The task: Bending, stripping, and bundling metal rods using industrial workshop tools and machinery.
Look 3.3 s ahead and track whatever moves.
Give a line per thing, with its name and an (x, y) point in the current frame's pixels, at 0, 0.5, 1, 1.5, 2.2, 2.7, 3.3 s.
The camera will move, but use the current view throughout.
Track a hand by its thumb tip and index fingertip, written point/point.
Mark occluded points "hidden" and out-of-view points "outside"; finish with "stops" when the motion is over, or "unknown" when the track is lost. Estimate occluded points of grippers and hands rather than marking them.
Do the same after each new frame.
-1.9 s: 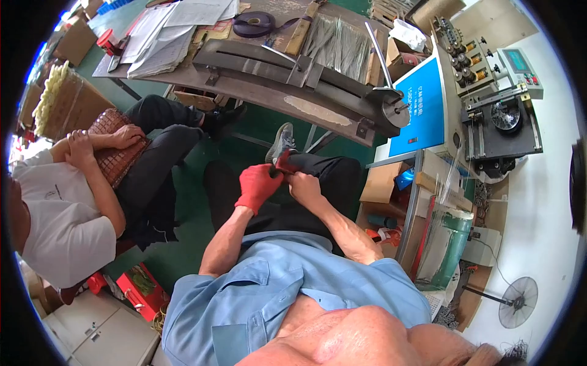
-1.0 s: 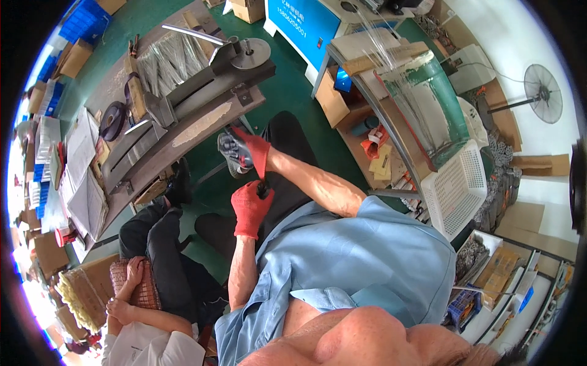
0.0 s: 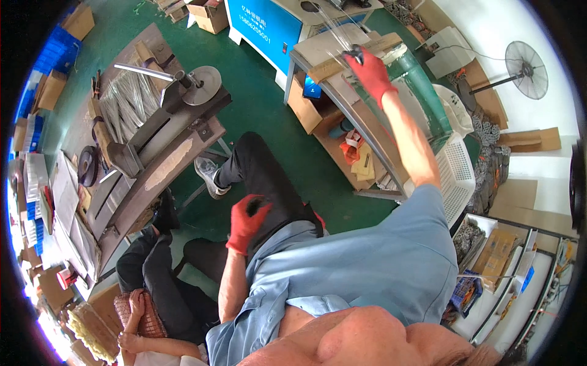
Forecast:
bundle of thin metal rods: (341, 38) (346, 42) (346, 56) (430, 64) (437, 81) (436, 73) (410, 10)
left hand: (268, 207)/(265, 201) (241, 207)/(242, 208) (244, 203)/(238, 199) (236, 197)/(233, 193) (235, 197)/(232, 195) (236, 200)/(231, 197) (225, 175)/(174, 157)
right hand: (346, 56)/(353, 51) (351, 66)/(365, 62) (354, 72)/(356, 69) (452, 31)/(453, 32) (454, 60)/(453, 59) (446, 59)/(446, 59) outside

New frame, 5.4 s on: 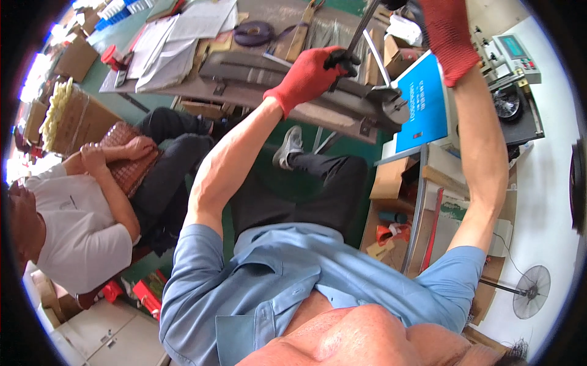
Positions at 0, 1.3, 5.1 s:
bundle of thin metal rods: (362, 27) (400, 8) (383, 25)
left hand: (341, 70)/(349, 62) (351, 90)/(355, 76) (348, 99)/(350, 86)

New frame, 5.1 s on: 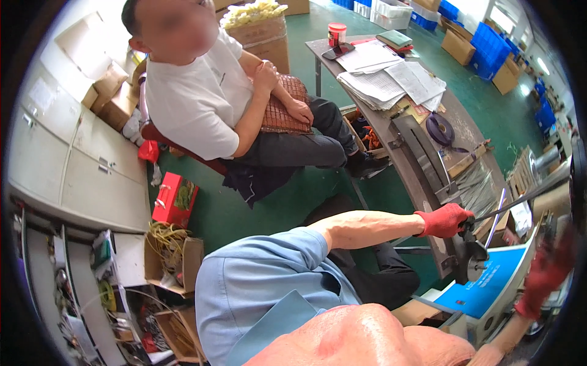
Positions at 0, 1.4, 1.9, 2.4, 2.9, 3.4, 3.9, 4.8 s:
bundle of thin metal rods: (520, 199) (422, 241) (423, 240) (427, 242) (478, 246) (474, 250) (473, 254) (473, 249)
left hand: (461, 229)/(469, 221) (390, 225)/(394, 218) (390, 218)/(396, 213) (394, 213)/(404, 210) (448, 214)/(459, 211) (458, 226)/(462, 225) stops
right hand: (551, 230)/(568, 214) (443, 265)/(447, 262) (441, 265)/(443, 260) (440, 276)/(447, 263) (487, 273)/(492, 265) (482, 280)/(483, 276) (481, 286)/(482, 284) (479, 283)/(483, 272)

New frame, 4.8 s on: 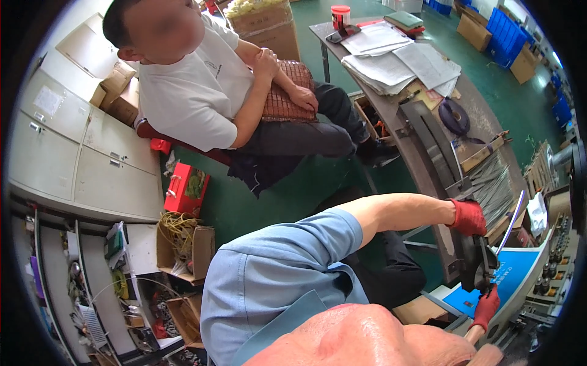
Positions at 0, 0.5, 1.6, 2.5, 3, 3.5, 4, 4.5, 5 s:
bundle of thin metal rods: (483, 258) (484, 258) (484, 260) (483, 258) (482, 262) (486, 272) (483, 264) (479, 256) (478, 250)
steel lever handle of the rod bender: (511, 222) (511, 222) (511, 222) (511, 222) (511, 222) (482, 309) (441, 279) (446, 234) (448, 233)
left hand: (473, 235)/(476, 232) (472, 235)/(476, 232) (477, 241)/(480, 240) (473, 243)/(480, 239) (474, 243)/(478, 238) (475, 245)/(482, 239) (478, 247)/(482, 240) (470, 238)/(477, 236) (469, 243)/(477, 241)
right hand: (484, 295)/(491, 283) (485, 295)/(493, 285) (485, 287)/(489, 285) (481, 289)/(504, 266) (482, 293)/(503, 251) (458, 320)/(483, 312) (454, 278)/(453, 272) (463, 253)/(460, 247) (462, 254)/(461, 246)

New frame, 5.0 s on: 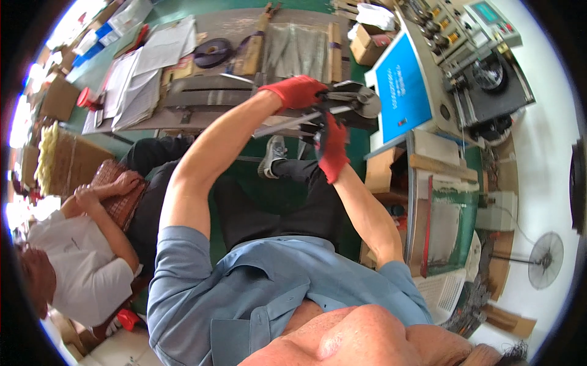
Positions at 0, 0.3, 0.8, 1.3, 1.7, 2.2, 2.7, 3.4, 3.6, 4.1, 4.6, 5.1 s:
bundle of thin metal rods: (337, 96) (350, 90) (310, 158) (315, 171) (313, 174) (304, 177) (298, 183) (293, 185) (294, 190) (250, 171) (268, 46) (287, 62)
steel lever handle of the rod bender: (293, 122) (338, 170) (396, 130) (401, 126) (399, 124) (402, 127) (407, 127) (400, 121) (402, 124) (398, 117) (408, 121) (413, 106)
left hand: (321, 102)/(328, 92) (327, 109)/(329, 93) (302, 179)/(301, 159) (304, 186)/(307, 163) (306, 188)/(309, 166) (296, 193)/(304, 174) (281, 192)/(287, 168) (284, 192)/(292, 179) (278, 189)/(287, 169) (219, 159)/(228, 146) (238, 16)/(256, 20) (274, 56)/(294, 54)
right hand: (326, 115)/(320, 112) (360, 138)/(347, 135) (405, 136)/(408, 120) (409, 131)/(411, 120) (412, 132)/(415, 120) (411, 131)/(414, 119) (412, 131)/(414, 118) (406, 126)/(408, 121) (407, 126)/(408, 119) (401, 124)/(406, 111) (402, 125)/(406, 113) (405, 129)/(407, 116)

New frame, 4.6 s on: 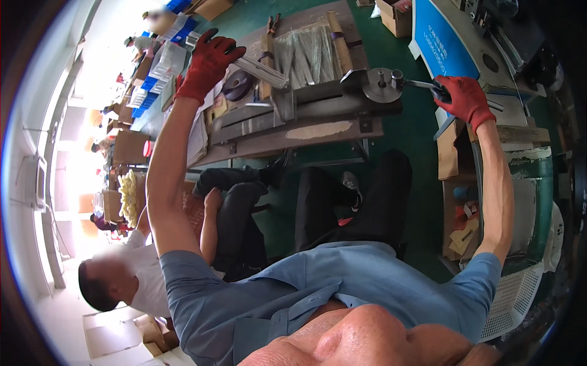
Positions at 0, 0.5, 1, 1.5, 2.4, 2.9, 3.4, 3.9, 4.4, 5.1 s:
bundle of thin metal rods: (261, 70) (303, 69) (303, 71) hidden hidden hidden hidden hidden hidden hidden
steel lever handle of the rod bender: (440, 90) (435, 75) (432, 74) (373, 16) (323, 49) stops
left hand: (227, 56)/(243, 52) (292, 68)/(310, 58) (288, 64)/(301, 49) (400, 103)/(396, 65) (365, 130)/(363, 115) unknown
right hand: (439, 96)/(438, 80) (443, 100)/(440, 83) (445, 104)/(438, 84) (480, 45)/(478, 26) unknown

